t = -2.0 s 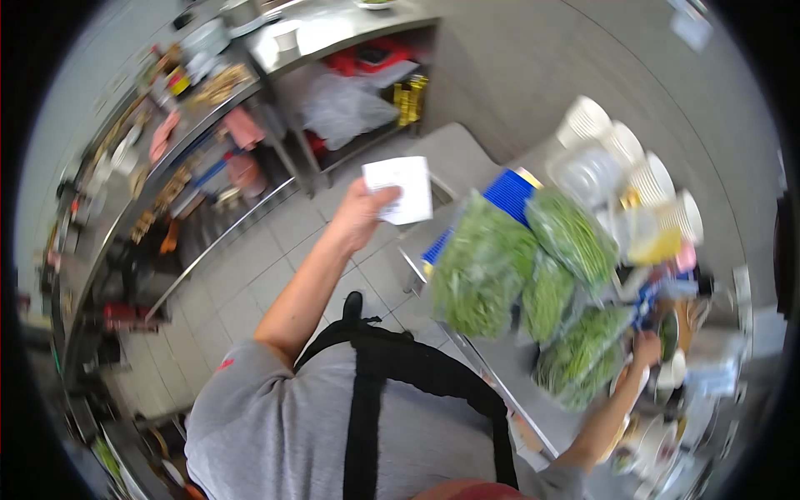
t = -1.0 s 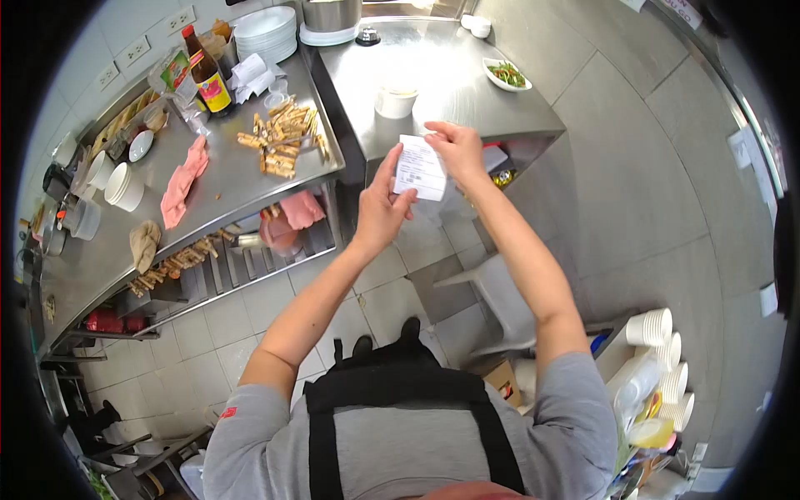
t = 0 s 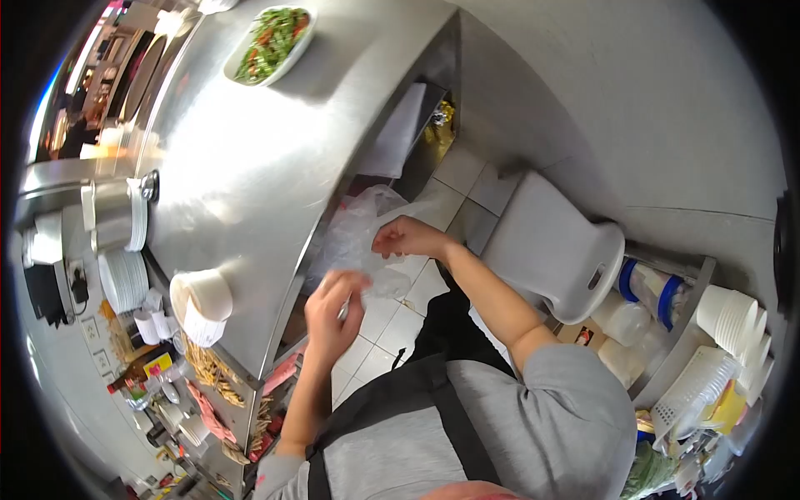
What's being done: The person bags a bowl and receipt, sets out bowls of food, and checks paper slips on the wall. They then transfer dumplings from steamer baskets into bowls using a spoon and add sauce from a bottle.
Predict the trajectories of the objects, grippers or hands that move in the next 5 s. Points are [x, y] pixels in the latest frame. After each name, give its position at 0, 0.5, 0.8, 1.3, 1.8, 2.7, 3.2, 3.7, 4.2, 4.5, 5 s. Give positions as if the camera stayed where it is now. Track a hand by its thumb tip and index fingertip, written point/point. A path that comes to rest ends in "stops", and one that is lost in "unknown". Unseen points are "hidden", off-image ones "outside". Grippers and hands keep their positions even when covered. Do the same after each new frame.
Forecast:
red carrier bag: hidden [389, 89] [371, 102] [369, 113] [412, 118] [475, 246] [350, 397] [327, 425] [322, 413] [312, 394] [284, 408]
left hand: [352, 296]/[363, 282] [380, 134]/[377, 117] [347, 128]/[337, 118] [344, 114]/[337, 108] [411, 139]/[407, 131] [405, 282]/[417, 250] [312, 401]/[329, 396] [306, 445]/[308, 445] [307, 425]/[310, 423] [224, 393]/[229, 393] [239, 470]/[213, 440]
right hand: [376, 252]/[377, 254] [468, 210]/[469, 216] [504, 206]/[505, 205] [516, 206]/[510, 207] [477, 170]/[469, 170] [574, 243]/[587, 212] [358, 407]/[359, 406] [328, 433]/[329, 426] [326, 433]/[322, 428] [371, 425]/[366, 421] [260, 387]/[258, 382]

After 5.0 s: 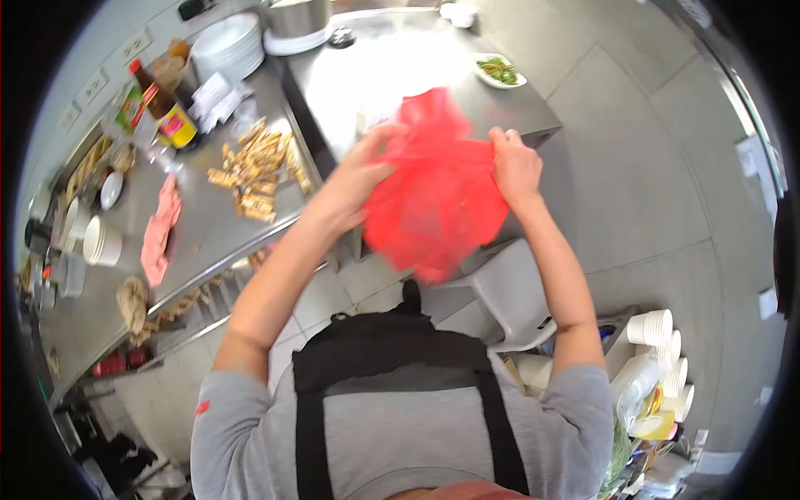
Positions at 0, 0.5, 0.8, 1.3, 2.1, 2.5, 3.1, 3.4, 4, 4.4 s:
white paper receipt: [386, 116] [386, 116] [386, 116] [460, 91] [404, 104] [401, 125] [408, 101] stops
white lidded takeout bowl: [371, 122] [371, 122] [388, 116] [426, 103] [397, 96] [399, 109] [409, 85] stops
red carrier bag: [435, 194] [314, 113] [330, 53] [415, 62] [399, 97] [392, 101] [395, 90] [409, 94] [408, 94] [428, 90]
left hand: [410, 175]/[413, 135] [211, 76]/[240, 59] outside [377, 89]/[338, 56] [373, 121]/[352, 72] [369, 128]/[358, 70] [361, 103]/[338, 86] [385, 91]/[362, 54] [426, 113]/[421, 63] [436, 125]/[427, 108]
right hand: [489, 149]/[492, 146] [436, 96]/[429, 111] [398, 95]/[403, 108] [442, 71]/[441, 79] [419, 86]/[426, 98] [424, 113]/[422, 124] [457, 110]/[461, 81] [457, 106]/[449, 78] [437, 78]/[436, 64] [472, 29]/[466, 25]

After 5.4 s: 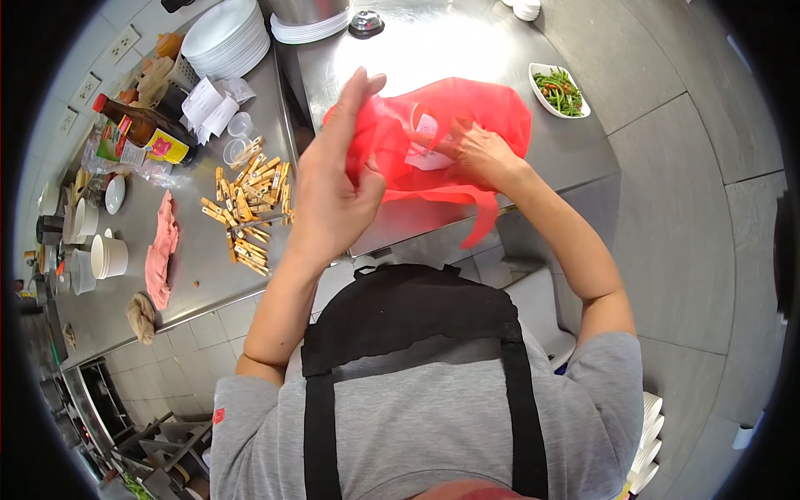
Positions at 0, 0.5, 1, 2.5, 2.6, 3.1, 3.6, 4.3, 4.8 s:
red carrier bag: [438, 144] [445, 152] [481, 136] outside outside outside stops
left hand: [369, 163]/[371, 75] [367, 170]/[403, 113] [435, 155]/[474, 119] outside outside outside [373, 16]/[370, 2] [380, 20]/[359, 4] [414, 17]/outside
right hand: [452, 163]/[415, 135] [493, 151]/[478, 112] [559, 80]/[564, 76] [515, 174]/[521, 156] [516, 172]/[520, 155] [515, 170]/[520, 154] [525, 171]/[531, 154] [493, 322]/[505, 316] [492, 363]/[502, 360]

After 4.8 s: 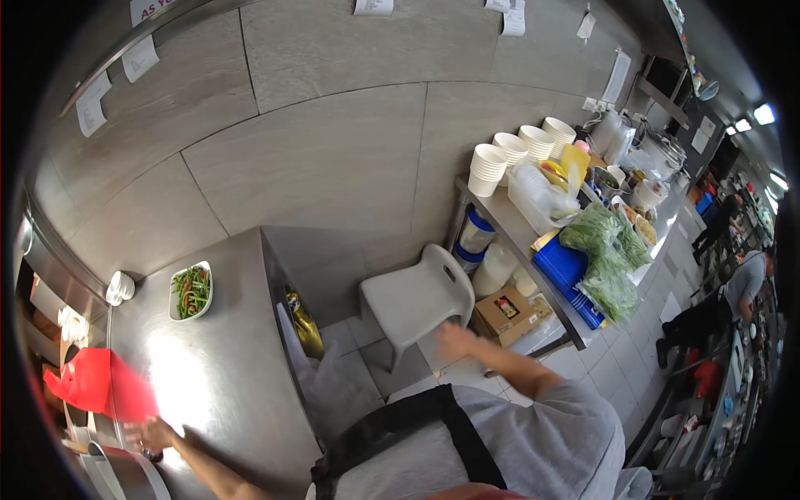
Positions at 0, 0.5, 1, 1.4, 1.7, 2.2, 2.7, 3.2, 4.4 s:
left hand: [139, 409]/[123, 419] [302, 341]/[267, 315] [298, 342]/[258, 325] unknown
right hand: [442, 352]/[440, 340] [433, 73]/[431, 57] [444, 34]/[443, 24] [514, 29]/[516, 14] [509, 34]/[510, 15] [509, 24]/[515, 12] [579, 51]/[594, 33] unknown

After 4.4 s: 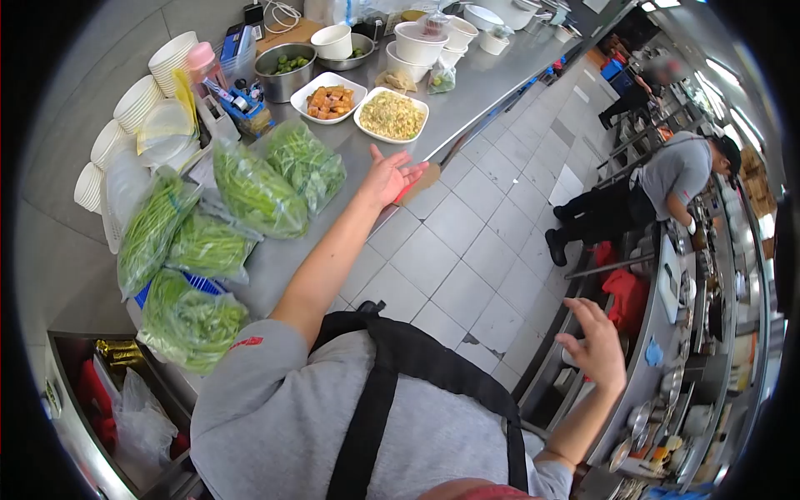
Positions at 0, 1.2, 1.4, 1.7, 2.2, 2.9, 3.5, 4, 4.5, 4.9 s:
white bowl of fried rice: [392, 115] [339, 290] [311, 429] outside outside outside hidden hidden hidden hidden
white bowl of roast pork: [329, 100] [330, 99] [344, 96] [317, 83] [53, 263] [84, 449] [72, 429] stops
left hand: [408, 152]/[373, 148] [383, 332]/[330, 324] [367, 441]/[319, 447] outside outside outside unknown
right hand: [562, 338]/[573, 300] [353, 95]/[345, 104] [373, 94]/[364, 99] [362, 74]/[351, 80] [74, 218]/[77, 220] [82, 434]/[84, 433] [69, 412]/[69, 410] [63, 409]/[66, 408] [55, 394]/[64, 399] [55, 393]/[64, 398]

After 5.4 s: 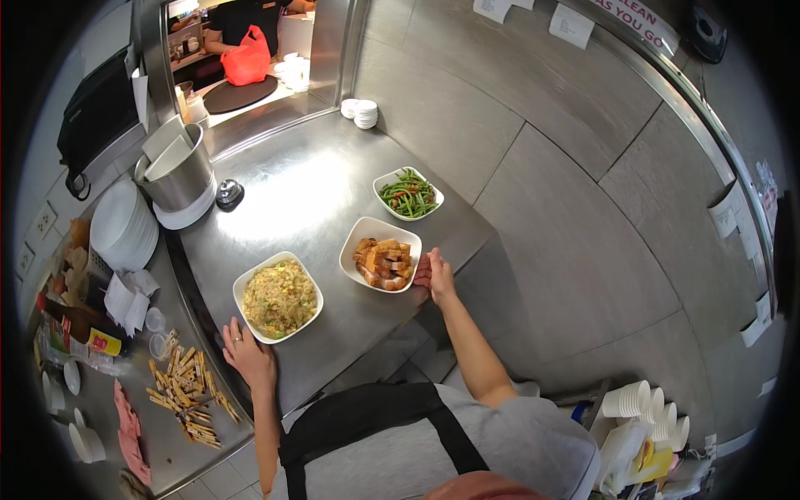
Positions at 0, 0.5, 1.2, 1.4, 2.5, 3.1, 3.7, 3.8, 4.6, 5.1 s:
white bowl of fried rice: [278, 297] [278, 297] [278, 297] [278, 297] [278, 297] [292, 225] [307, 193] stops
white bowl of roast pork: [381, 256] [381, 256] [381, 256] [381, 256] [381, 256] [381, 256] [366, 242] stops
left hand: [258, 339]/[246, 325] [254, 341]/[226, 323] [257, 342]/[231, 323] [256, 340]/[230, 321] [248, 342]/[244, 330] [269, 246]/[260, 240] [279, 235]/[270, 226] [280, 265]/[269, 251] [300, 289]/[292, 271] [301, 286]/[292, 269]
right hand: [435, 247]/[419, 259] [431, 249]/[416, 261] [528, 27]/[524, 13] [528, 6]/outside [459, 149]/[463, 150] [423, 232]/[417, 222] [399, 280]/[389, 266] [423, 242]/[420, 234] [587, 43]/[586, 24] [495, 13]/[497, 6]

